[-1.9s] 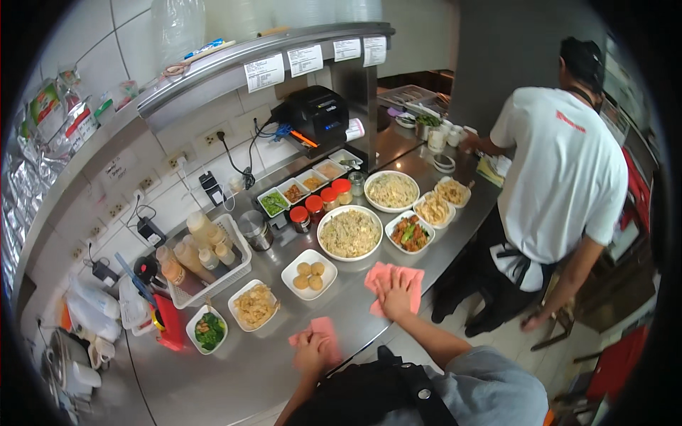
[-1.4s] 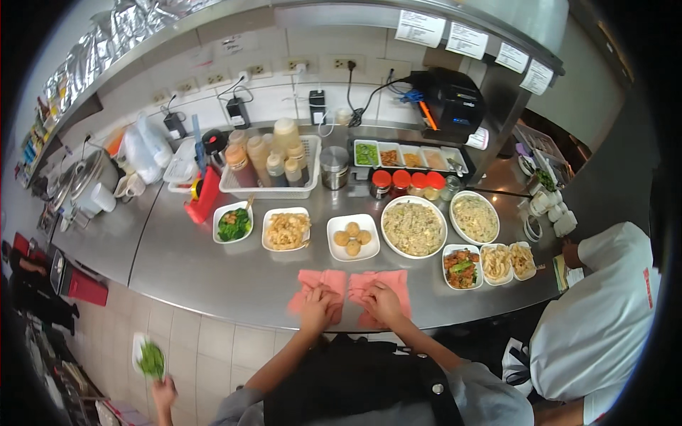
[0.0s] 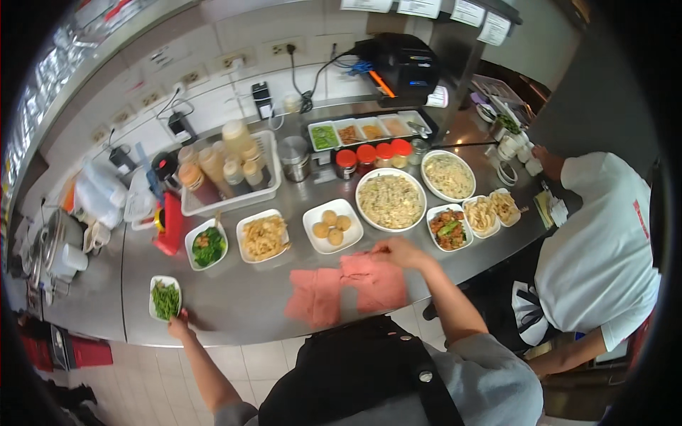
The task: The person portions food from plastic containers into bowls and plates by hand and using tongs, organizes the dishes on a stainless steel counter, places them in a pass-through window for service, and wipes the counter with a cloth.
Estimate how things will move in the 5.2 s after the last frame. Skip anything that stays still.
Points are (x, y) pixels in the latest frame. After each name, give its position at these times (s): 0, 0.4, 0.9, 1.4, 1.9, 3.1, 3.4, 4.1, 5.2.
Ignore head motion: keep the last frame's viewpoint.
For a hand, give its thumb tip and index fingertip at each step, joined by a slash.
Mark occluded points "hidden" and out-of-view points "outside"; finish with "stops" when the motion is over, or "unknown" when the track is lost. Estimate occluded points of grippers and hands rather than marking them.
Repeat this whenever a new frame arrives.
white square bowl of leafy greens: (165, 299) (197, 302) (244, 313) (243, 301) (245, 297) (249, 302) stops
small metal tongs: hidden hidden hidden (428, 185) (321, 296) (245, 305) (247, 304) (264, 297) (233, 303)
left hand: (170, 314)/(174, 311) (204, 327)/(207, 325) (247, 340)/(240, 332) (237, 328)/(234, 320) (278, 312)/(279, 307) (266, 320)/(247, 320) stops
right hand: (374, 258)/(375, 253) (417, 135)/(418, 134) (414, 117)/(421, 117) (423, 166)/(418, 172) (336, 290)/(334, 285) (253, 302)/(253, 291) (256, 304)/(256, 296) (269, 295)/(269, 287) (242, 302)/(242, 295)

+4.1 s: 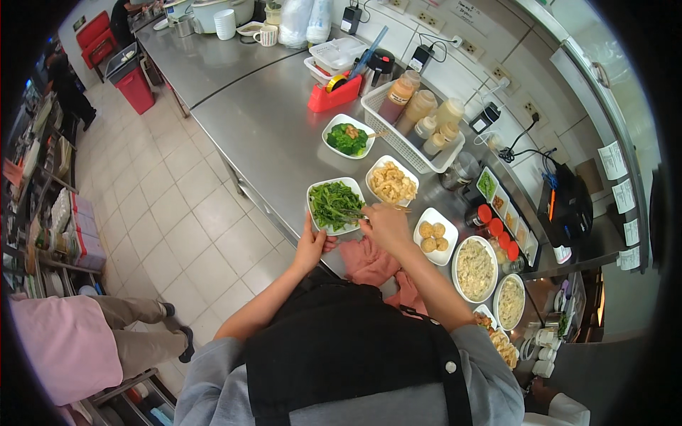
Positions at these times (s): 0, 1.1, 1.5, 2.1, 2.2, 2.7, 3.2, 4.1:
small metal tongs: (357, 217) (328, 192) (339, 194) (369, 215) (370, 217) (372, 207) (369, 201) (376, 214)
right hand: (364, 221)/(369, 217) (335, 200)/(340, 197) (356, 202)/(359, 196) (382, 218)/(384, 214) (382, 222)/(384, 217) (384, 212)/(387, 211) (381, 204)/(384, 202) (387, 218)/(388, 215)

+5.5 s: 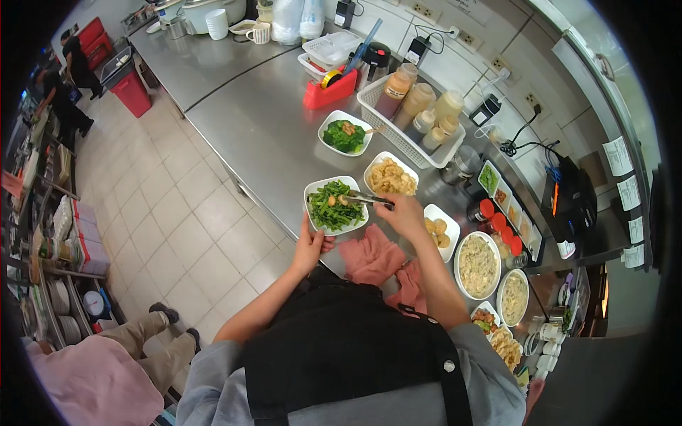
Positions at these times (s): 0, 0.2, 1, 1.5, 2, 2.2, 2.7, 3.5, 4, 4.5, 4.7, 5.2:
small metal tongs: (368, 198) (366, 185) (366, 189) (358, 182) (354, 182) (341, 184) (325, 194) (352, 183) (354, 214) (362, 210) (368, 195) (364, 199)
right hand: (378, 206)/(381, 200) (374, 191)/(378, 188) (377, 198)/(379, 192) (365, 188)/(370, 186) (364, 186)/(368, 184) (350, 186)/(356, 185) (334, 197)/(338, 193) (363, 189)/(365, 186) (367, 217)/(372, 212) (374, 212)/(379, 207) (384, 196)/(387, 191) (378, 198)/(384, 194)

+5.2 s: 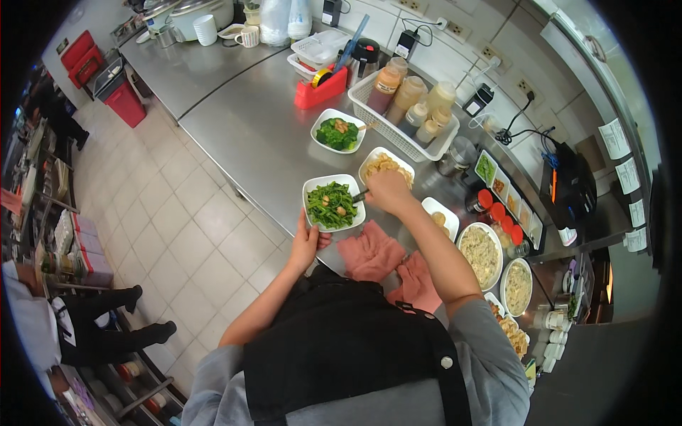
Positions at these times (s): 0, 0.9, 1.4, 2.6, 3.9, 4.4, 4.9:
white square bowl of leafy greens: (334, 203) (330, 204) (331, 204) (328, 203) (329, 204) (330, 202) (323, 218)
pink cloth: (370, 252) (370, 252) (370, 252) (370, 252) (370, 252) (369, 256) (398, 244)
small metal tongs: (359, 197) (318, 192) (326, 221) (320, 201) (535, 236) hidden hidden
left hand: (316, 226)/(305, 209) (317, 226)/(305, 210) (313, 230)/(302, 213) (313, 231)/(303, 211) (329, 252)/(323, 251) (311, 219)/(316, 218) (303, 240)/(307, 232)
right hand: (373, 195)/(378, 191) (327, 198)/(336, 197) (335, 221)/(343, 220) (332, 202)/(339, 200) (527, 235)/(530, 233) (394, 246)/(394, 245) (422, 226)/(418, 225)

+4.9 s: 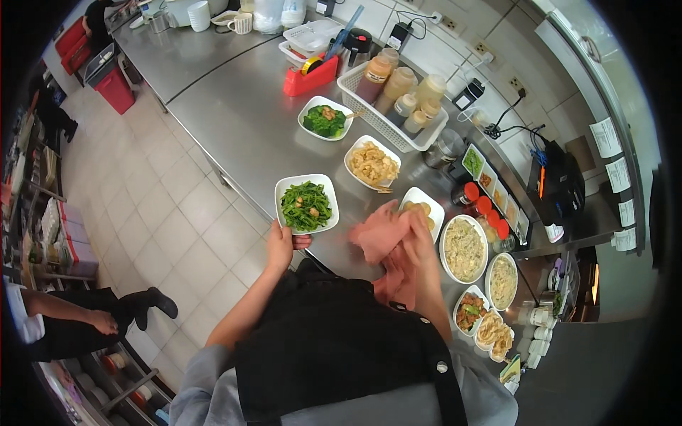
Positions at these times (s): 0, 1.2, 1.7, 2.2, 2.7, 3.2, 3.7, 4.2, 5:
white square bowl of leafy greens: (307, 204) (309, 203) (315, 201) (318, 201) (314, 198) (314, 198) (313, 195) stops
pink cloth: (383, 231) (357, 219) (363, 221) (358, 224) (354, 227) (353, 227) (359, 221) (358, 224) (347, 240)
left hand: (286, 227)/(291, 219) (297, 223)/(293, 218) (303, 223)/(298, 222) (288, 196)/(289, 196) (298, 216)/(297, 216) (285, 185)/(283, 188) (285, 200)/(283, 207) (279, 185)/(276, 184) (286, 206)/(285, 196)
right hand: (408, 214)/(404, 213) (345, 220)/(340, 216) (362, 202)/(357, 200) (352, 216)/(347, 214) (350, 219)/(345, 215) (346, 218)/(344, 215) (330, 226)/(329, 223) (348, 191)/(346, 188) (334, 226)/(330, 222)

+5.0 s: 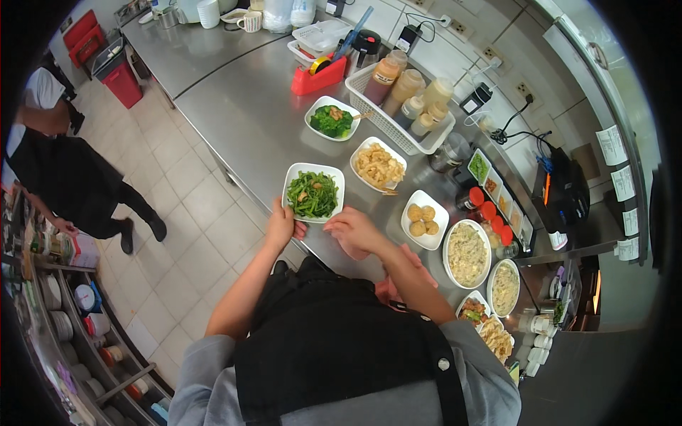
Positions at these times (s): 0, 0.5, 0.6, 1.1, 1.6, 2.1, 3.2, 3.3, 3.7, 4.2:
white square bowl of leafy greens: (313, 193) (304, 195) (308, 199) (361, 225) (332, 200) (390, 297) (515, 339) (524, 337) (535, 300) (530, 259)
pink cloth: (350, 241) (350, 248) (355, 241) (378, 269) (368, 243) (375, 244) stops
left hand: (290, 205)/(289, 195) (283, 211)/(280, 200) (283, 214)/(280, 203) (327, 220)/(327, 205) (303, 199)/(306, 180) (370, 274)/(373, 267) (399, 290)/(402, 282) (403, 294)/(406, 284) (419, 319)/(424, 309) (400, 355)/(403, 346)
right hand: (336, 226)/(333, 222) (352, 233)/(355, 230) (358, 226)/(356, 225) (376, 214)/(358, 198) (389, 232)/(379, 226) (422, 311)/(411, 309) (521, 360)/(514, 359) (529, 357)/(522, 356) (540, 316)/(535, 315) (532, 273)/(527, 272)

